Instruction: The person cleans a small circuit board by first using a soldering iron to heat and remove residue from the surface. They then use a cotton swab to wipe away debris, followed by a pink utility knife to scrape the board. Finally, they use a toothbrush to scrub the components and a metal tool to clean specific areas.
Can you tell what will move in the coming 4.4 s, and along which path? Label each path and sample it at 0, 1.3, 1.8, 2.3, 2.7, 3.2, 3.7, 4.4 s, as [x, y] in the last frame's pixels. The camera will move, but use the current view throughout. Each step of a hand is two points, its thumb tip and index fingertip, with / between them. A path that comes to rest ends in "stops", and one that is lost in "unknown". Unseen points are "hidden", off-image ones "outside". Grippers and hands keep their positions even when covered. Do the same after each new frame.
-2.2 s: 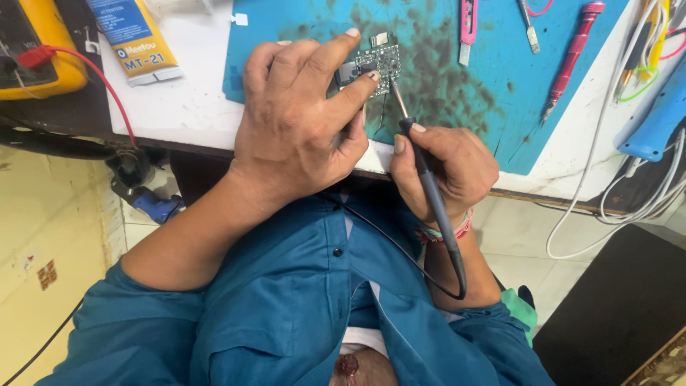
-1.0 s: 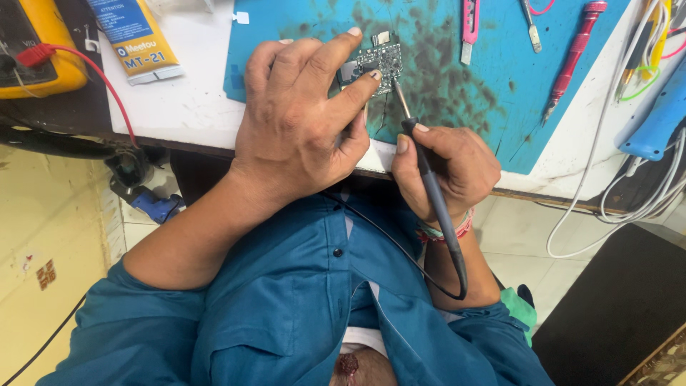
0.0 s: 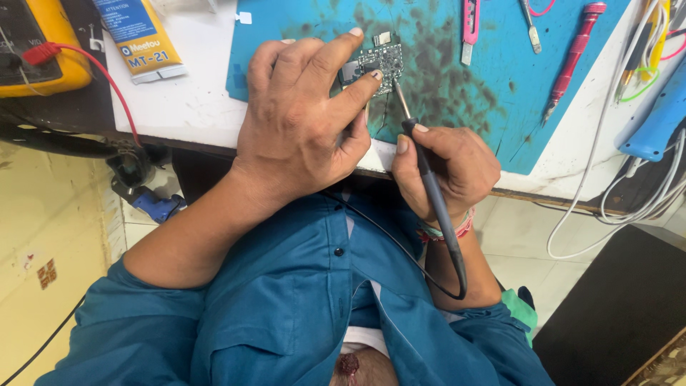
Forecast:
left hand: [353, 119]/[364, 83] [355, 119]/[363, 83] [355, 118]/[365, 82] [350, 119]/[366, 82] [349, 119]/[367, 83] [348, 121]/[370, 94] [353, 125]/[366, 101] [355, 122]/[365, 101]
right hand: [404, 137]/[419, 130] [404, 134]/[419, 130] [404, 136]/[419, 129] [406, 136]/[420, 128] [416, 138]/[432, 131] [411, 145]/[428, 143] [405, 143]/[422, 141] [404, 143]/[421, 141]

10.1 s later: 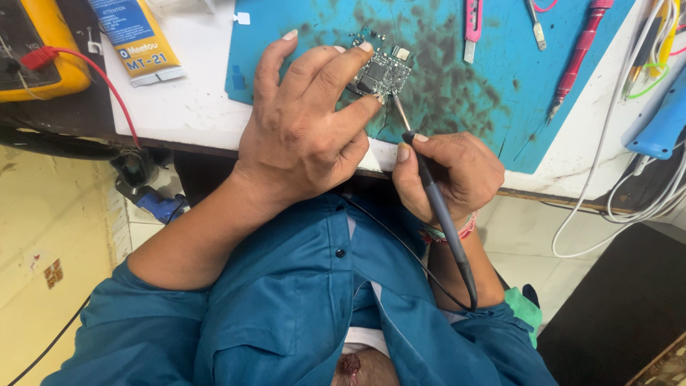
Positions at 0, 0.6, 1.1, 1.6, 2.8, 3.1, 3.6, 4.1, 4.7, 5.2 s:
left hand: [352, 127]/[366, 103] [356, 126]/[366, 103] [359, 120]/[374, 63] [363, 124]/[366, 97] stops
right hand: [407, 143]/[420, 140] [406, 143]/[421, 141] [416, 134]/[440, 132] [414, 140]/[431, 136] stops

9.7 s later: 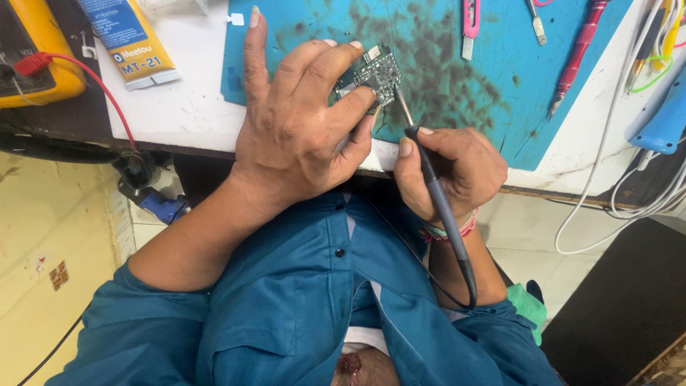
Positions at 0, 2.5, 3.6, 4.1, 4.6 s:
small circuit board: [370, 79] [445, 117] [394, 105] [396, 93] [390, 81]
yellow-handled toothbrush: [669, 36] [669, 36] outside outside [515, 110]
left hand: [358, 122]/[361, 100] [308, 158]/[295, 135] [392, 137]/[378, 70] [383, 132]/[378, 59] [385, 144]/[401, 124]
right hand: [410, 138]/[427, 135] outside outside outside [415, 139]/[410, 122]

